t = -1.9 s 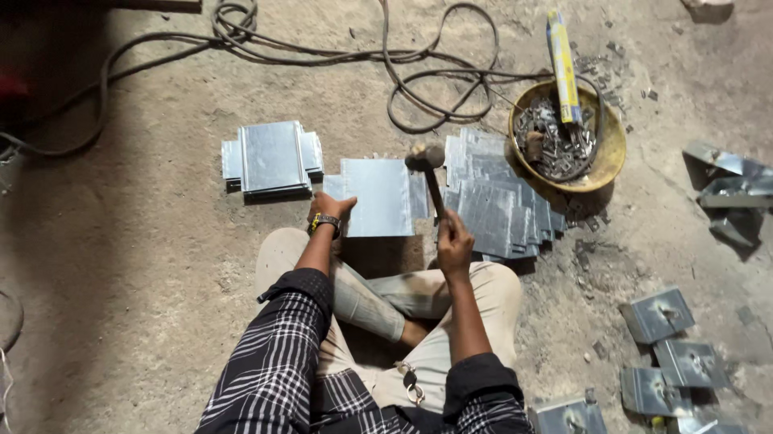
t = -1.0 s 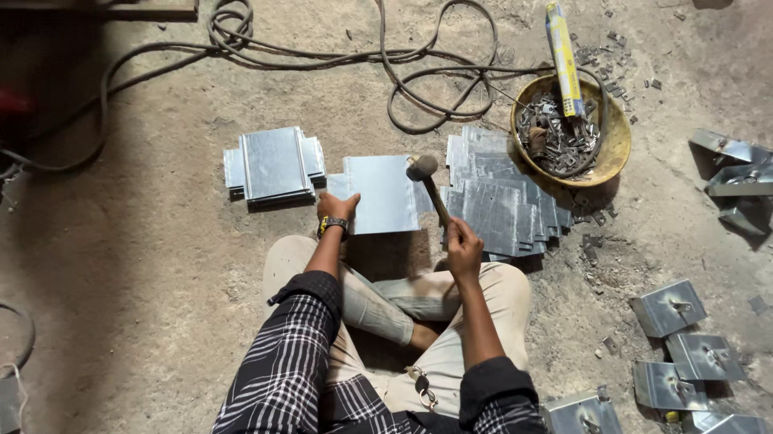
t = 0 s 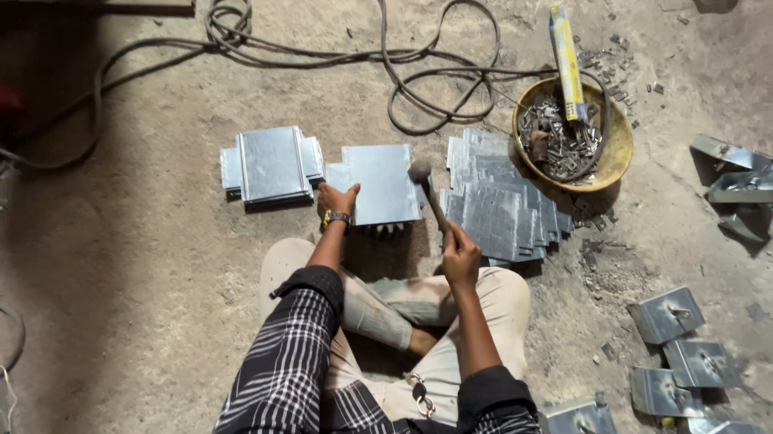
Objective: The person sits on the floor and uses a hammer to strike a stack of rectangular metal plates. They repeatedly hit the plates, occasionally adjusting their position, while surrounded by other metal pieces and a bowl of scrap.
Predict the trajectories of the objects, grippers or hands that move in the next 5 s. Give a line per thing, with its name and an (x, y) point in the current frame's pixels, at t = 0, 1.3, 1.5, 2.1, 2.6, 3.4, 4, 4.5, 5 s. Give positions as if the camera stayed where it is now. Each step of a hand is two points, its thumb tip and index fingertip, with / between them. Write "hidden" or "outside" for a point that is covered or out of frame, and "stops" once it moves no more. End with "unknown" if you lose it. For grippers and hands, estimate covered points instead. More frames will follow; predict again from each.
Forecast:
hammer with wooden handle: (431, 195) (432, 203) (447, 186) (449, 195) (427, 210) (427, 193) (431, 192) (440, 180) (448, 210)
tabbed metal plate: (379, 184) (379, 174) (374, 171) (373, 169) (372, 165) (376, 203) (376, 207) (377, 210) (381, 213)
left hand: (358, 184)/(327, 187) (357, 178)/(324, 180) (351, 177)/(319, 179) (348, 174)/(319, 178) (349, 169)/(318, 171) (352, 208)/(321, 207) (352, 208)/(322, 207) (352, 214)/(320, 213) (348, 209)/(329, 211)
right hand: (448, 227)/(447, 214) (449, 231)/(448, 218) (460, 235)/(460, 219) (457, 238)/(456, 218) (447, 239)/(448, 228) (439, 225)/(440, 213) (444, 234)/(444, 221) (449, 226)/(450, 208) (459, 237)/(461, 231)

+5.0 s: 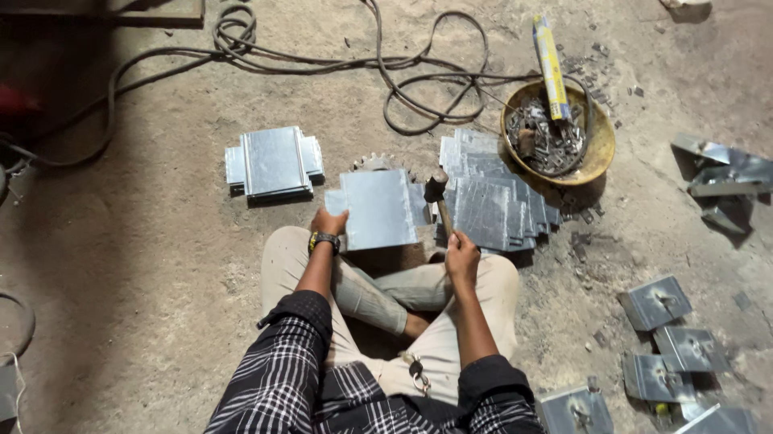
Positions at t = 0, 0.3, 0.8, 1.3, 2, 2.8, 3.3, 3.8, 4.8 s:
hammer with wooden handle: (442, 209) (448, 240) (406, 265) (416, 271) (416, 273) (415, 272) (418, 271) (422, 266) (458, 217)
tabbed metal plate: (378, 209) (378, 198) (487, 224) stops
tabbed metal plate: (274, 160) (274, 160) (274, 160) (282, 166) (278, 166) (285, 197) (280, 182) (367, 180) (383, 205)
left hand: (348, 210)/(330, 212) (338, 188)/(334, 188) (414, 193)/(391, 186) (292, 189)/(294, 199) (294, 188)/(268, 198) (319, 200)/(286, 212) (286, 193)/(288, 203) (357, 213)/(355, 213) (362, 198)/(327, 185)
right hand: (453, 234)/(455, 229) (452, 257)/(456, 260) (422, 271)/(429, 268) (424, 285)/(434, 281) (426, 285)/(438, 286) (424, 281)/(434, 281) (426, 280)/(437, 279) (429, 268)/(443, 271) (458, 246)/(455, 264)

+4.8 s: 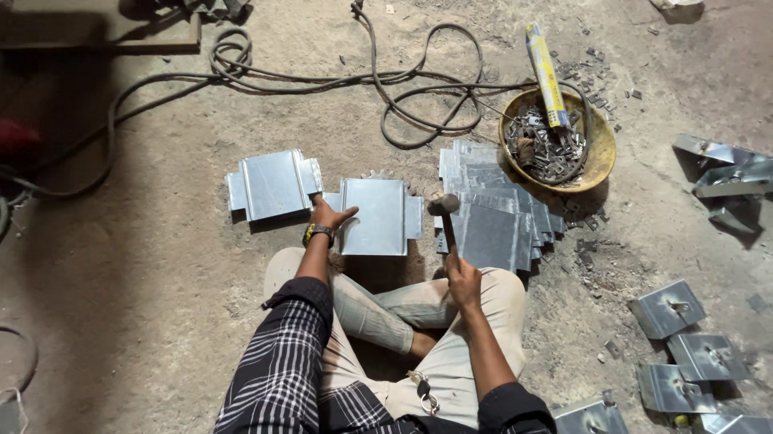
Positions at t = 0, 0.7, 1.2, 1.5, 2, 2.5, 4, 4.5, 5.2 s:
hammer with wooden handle: (448, 227) (550, 181) (519, 154) (503, 187) (573, 146) (443, 187) (452, 178) (436, 183) (477, 176)
tabbed metal plate: (373, 217) (380, 233) (382, 235) (380, 232) (381, 230) (381, 229) (377, 222) (378, 212) (376, 209)
left hand: (355, 211)/(320, 200) (359, 229)/(330, 227) (363, 228)/(334, 226) (361, 228)/(333, 227) (361, 225)/(333, 225) (360, 222)/(332, 223) (357, 214)/(330, 215) (357, 209)/(331, 212) (355, 205)/(330, 207)
right hand: (449, 256)/(447, 273) (494, 205)/(482, 198) (492, 199)/(482, 212) (467, 207)/(459, 210) (505, 199)/(492, 197) (444, 219)/(439, 236) (449, 216)/(446, 231) (432, 205)/(435, 214) (451, 199)/(443, 205)

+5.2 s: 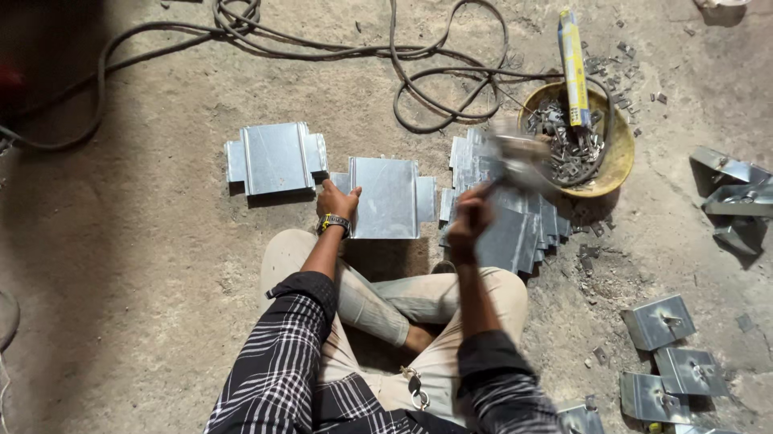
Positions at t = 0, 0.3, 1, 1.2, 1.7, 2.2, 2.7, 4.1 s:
hammer with wooden handle: (501, 177) (492, 138) (450, 169) (659, 146) (452, 166) (472, 190) (712, 190) (607, 150)
tabbed metal plate: (383, 198) (382, 195) (382, 197) (382, 195) (384, 192) (384, 192) (385, 185) (383, 176)
left hand: (360, 190)/(332, 190) (360, 191)/(332, 189) (359, 187)/(331, 186) (360, 187)/(332, 187) (361, 183)/(333, 183) (361, 183)/(334, 183) (361, 174)/(334, 173) (359, 168)/(332, 169)
right hand: (470, 199)/(461, 204) (470, 196)/(470, 196) (450, 214)/(443, 226) (547, 204)/(525, 205) (452, 212)/(445, 229) (460, 209)/(450, 220) (578, 215)/(556, 200) (539, 216)/(519, 212)

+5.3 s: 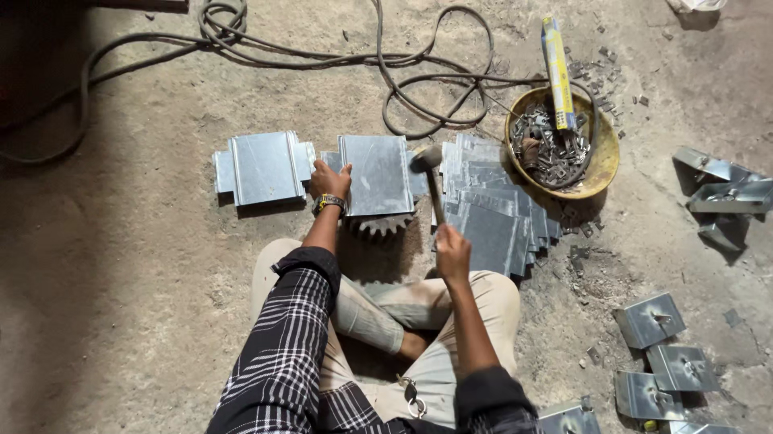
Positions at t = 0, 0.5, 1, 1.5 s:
hammer with wooden handle: (431, 183) (467, 199) (648, 205) (452, 186)
right hand: (440, 226)/(435, 239) (449, 224)/(442, 224) (533, 228)/(520, 222) (451, 238)/(447, 246)

